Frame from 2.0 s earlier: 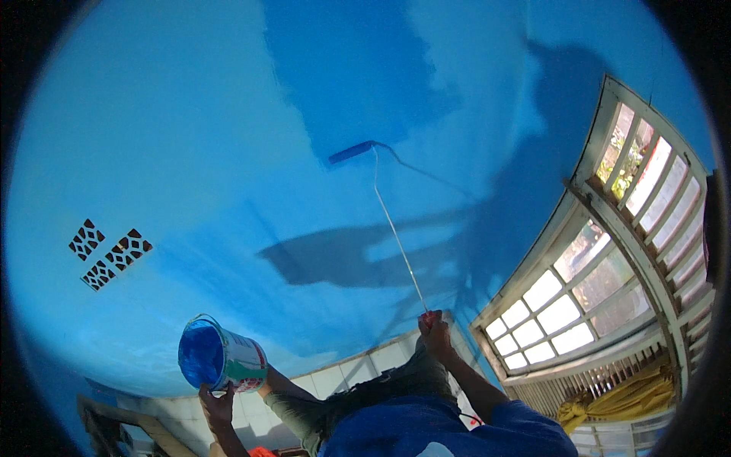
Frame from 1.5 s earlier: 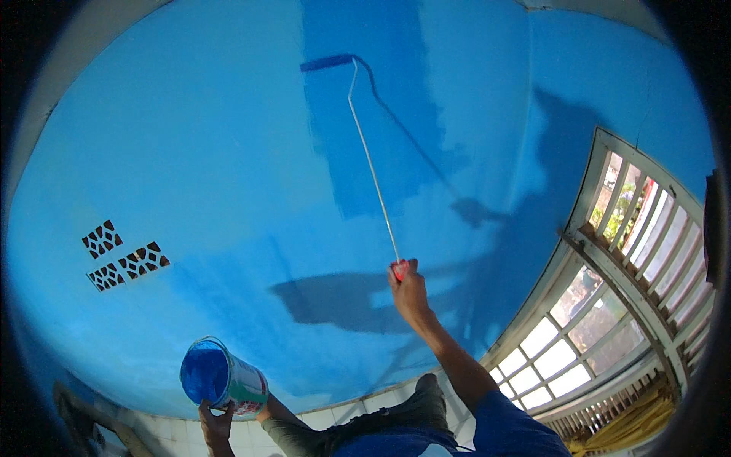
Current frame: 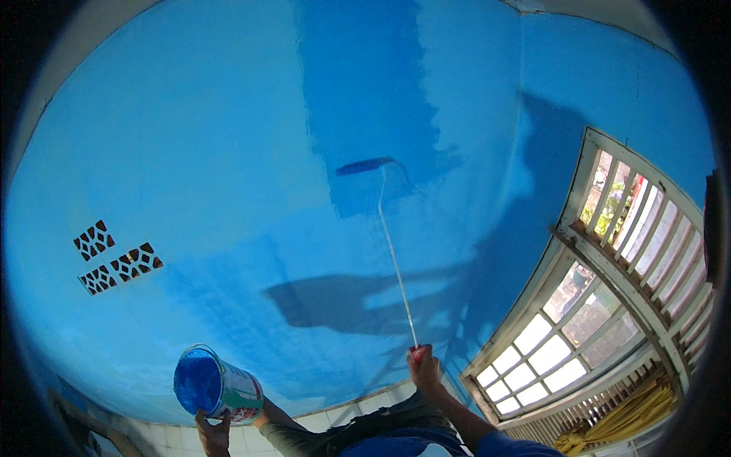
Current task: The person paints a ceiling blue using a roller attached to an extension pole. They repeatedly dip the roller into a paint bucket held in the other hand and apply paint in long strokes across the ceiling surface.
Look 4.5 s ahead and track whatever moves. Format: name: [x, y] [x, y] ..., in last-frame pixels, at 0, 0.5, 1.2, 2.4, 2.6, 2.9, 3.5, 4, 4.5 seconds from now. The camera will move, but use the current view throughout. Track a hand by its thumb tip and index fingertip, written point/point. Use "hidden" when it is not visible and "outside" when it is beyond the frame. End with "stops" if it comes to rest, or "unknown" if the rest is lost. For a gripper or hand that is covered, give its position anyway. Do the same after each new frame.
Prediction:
long paint roller with red handle: [392, 251] [404, 177] [402, 125] [441, 207] [441, 190] [443, 188] [443, 173] [432, 190] [435, 80]
left hand: [225, 415]/[202, 408] [223, 414]/[211, 404] [228, 411]/[211, 397] [230, 416]/[218, 401] [220, 414]/[216, 403] [230, 417]/[218, 410] [233, 418]/[214, 401] stops
right hand: [408, 356]/[420, 349] [420, 275]/[429, 273] [410, 212]/[423, 209] [454, 297]/[461, 295] [452, 283]/[459, 281] [454, 278]/[462, 277] [463, 265]/[470, 264] [450, 285]/[456, 285] [443, 143]/[452, 146]

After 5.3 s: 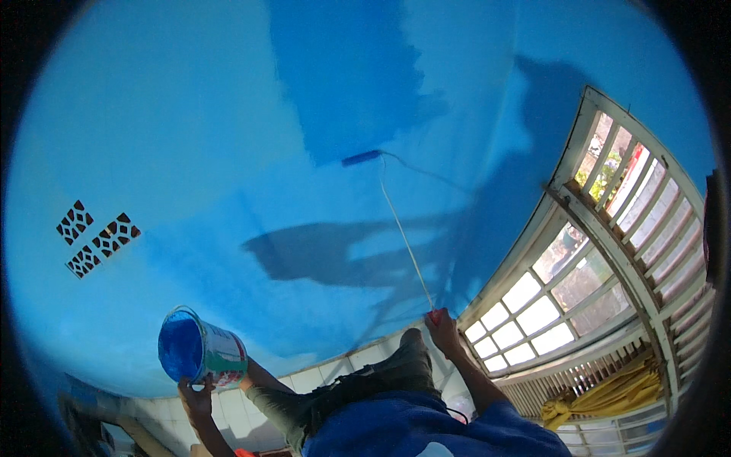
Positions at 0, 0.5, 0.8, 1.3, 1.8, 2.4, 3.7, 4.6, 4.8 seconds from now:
long paint roller with red handle: [402, 232] [384, 279] [363, 285] [328, 332] [295, 327] [323, 321] [307, 325] [305, 107] [299, 56]
bucket of blue paint: [201, 351] [222, 345] [247, 346] [246, 347] [258, 343] [266, 333] [225, 322] stops
left hand: [206, 382]/[189, 374] [221, 375]/[216, 370] [255, 377]/[241, 372] [252, 375]/[247, 360] [255, 368]/[253, 357] [263, 361]/[256, 346] [224, 350]/[224, 347] [240, 357]/[226, 354] [241, 357]/[221, 353]
right hand: [427, 318]/[436, 315] [437, 356]/[446, 355] [457, 350]/[465, 347] [437, 335]/[437, 313] [347, 317]/[361, 295] [395, 319]/[401, 296] [418, 343]/[421, 335] [339, 229]/[345, 227] [319, 162]/[326, 161]

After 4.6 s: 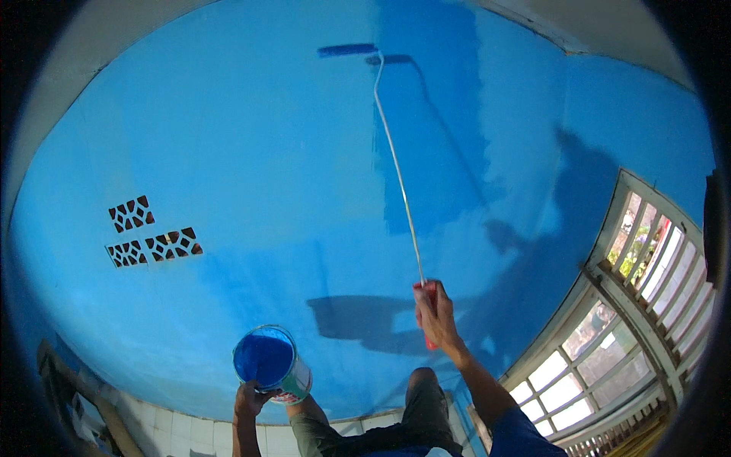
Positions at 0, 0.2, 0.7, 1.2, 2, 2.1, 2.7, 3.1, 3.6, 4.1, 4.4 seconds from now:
long paint roller with red handle: [401, 183] [404, 137] [390, 95] [386, 134] [377, 270] [377, 275] [379, 298] [392, 296] [403, 296] [398, 286] [398, 304]
left hand: [279, 394]/[263, 388] [279, 393]/[260, 385] [273, 398]/[257, 389] [267, 394]/[254, 388] [264, 396]/[253, 387] [265, 397]/[252, 387] [264, 388]/[257, 383] [267, 389]/[257, 381] [254, 387]/[261, 384] [263, 390]/[260, 384] [254, 383]/[261, 382]
right hand: [416, 293]/[419, 292] [410, 233]/[412, 234] [391, 170]/[397, 178] [385, 209]/[396, 211] [378, 358]/[386, 354] [379, 364]/[386, 360] [386, 384]/[394, 380] [399, 385]/[407, 380] [409, 383]/[416, 378] [407, 373]/[414, 368] [407, 387]/[417, 383]

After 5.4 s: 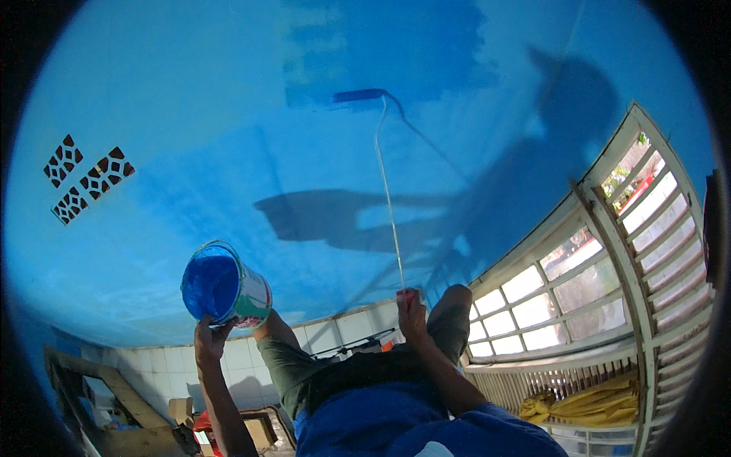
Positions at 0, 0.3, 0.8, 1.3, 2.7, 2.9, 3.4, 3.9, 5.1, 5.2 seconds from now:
long paint roller with red handle: [387, 197] [387, 150] [382, 157] [375, 149] [346, 192] [339, 183] [347, 209] [355, 169] [335, 93] [334, 109]
left hand: [209, 313]/[218, 308] [212, 317]/[215, 310] [211, 316]/[218, 311] [216, 320]/[220, 314] [211, 316]/[219, 311] [216, 321]/[218, 312] [221, 316]/[221, 311] [221, 319]/[219, 314] [228, 320]/[219, 312] [226, 321]/[219, 314]
right hand: [400, 297]/[404, 292] [399, 267]/[405, 261] [401, 271]/[405, 268] [393, 267]/[397, 262] [362, 298]/[372, 292] [357, 296]/[368, 288] [372, 317]/[379, 310] [366, 287]/[374, 280] [344, 223]/[355, 221] [346, 236]/[358, 233]

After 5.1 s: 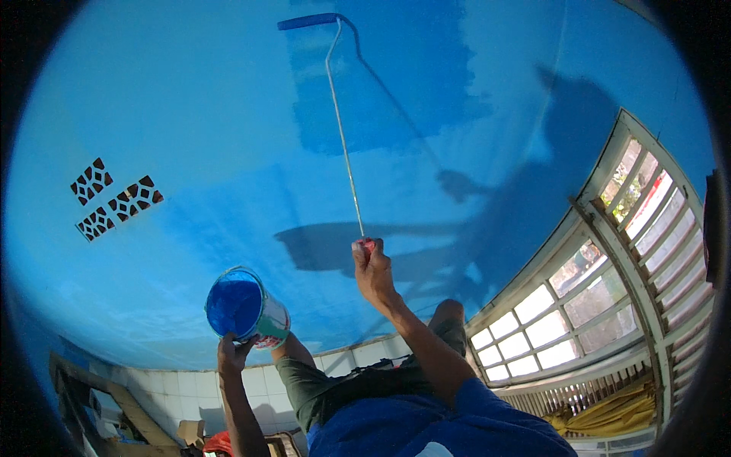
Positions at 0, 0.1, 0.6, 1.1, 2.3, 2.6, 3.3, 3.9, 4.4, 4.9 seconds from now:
long paint roller with red handle: [343, 135] [342, 150] [372, 227] [387, 159] [366, 143] [371, 207] [353, 184] [357, 234] [391, 195] [383, 143]
right hand: [355, 251]/[365, 249] [358, 262]/[368, 259] [392, 329]/[397, 324] [405, 270]/[409, 266] [383, 258]/[393, 254] [388, 312]/[396, 306] [368, 296]/[379, 291] [378, 336]/[389, 331] [404, 300]/[410, 295] [395, 256]/[403, 253]

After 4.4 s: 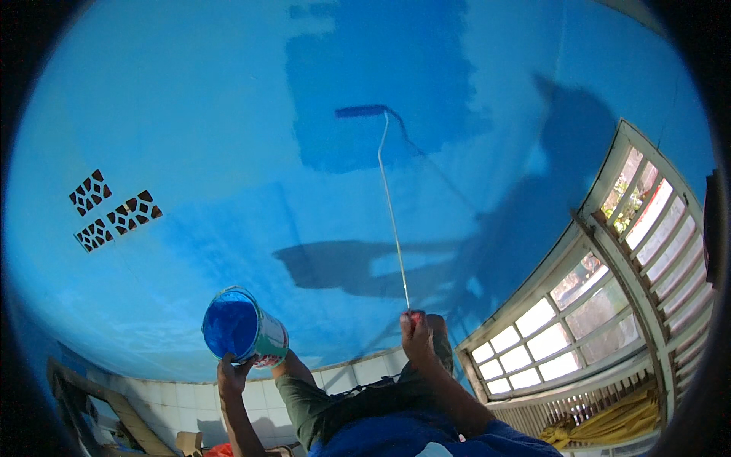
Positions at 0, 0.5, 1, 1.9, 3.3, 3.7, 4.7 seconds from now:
long paint roller with red handle: [392, 214] [384, 161] [374, 139] [355, 169] [381, 31] [373, 45] [357, 35]
left hand: [246, 357]/[240, 352] [248, 360]/[239, 354] [253, 361]/[241, 353] [254, 361]/[242, 357] [254, 362]/[234, 351] [257, 361]/[238, 353] [261, 358]/[241, 350]
right hand: [404, 319]/[410, 315] [396, 276]/[403, 273] [390, 257]/[399, 254] [370, 283]/[381, 279] [391, 123]/[401, 127] [382, 139]/[393, 145] [364, 136]/[379, 140]

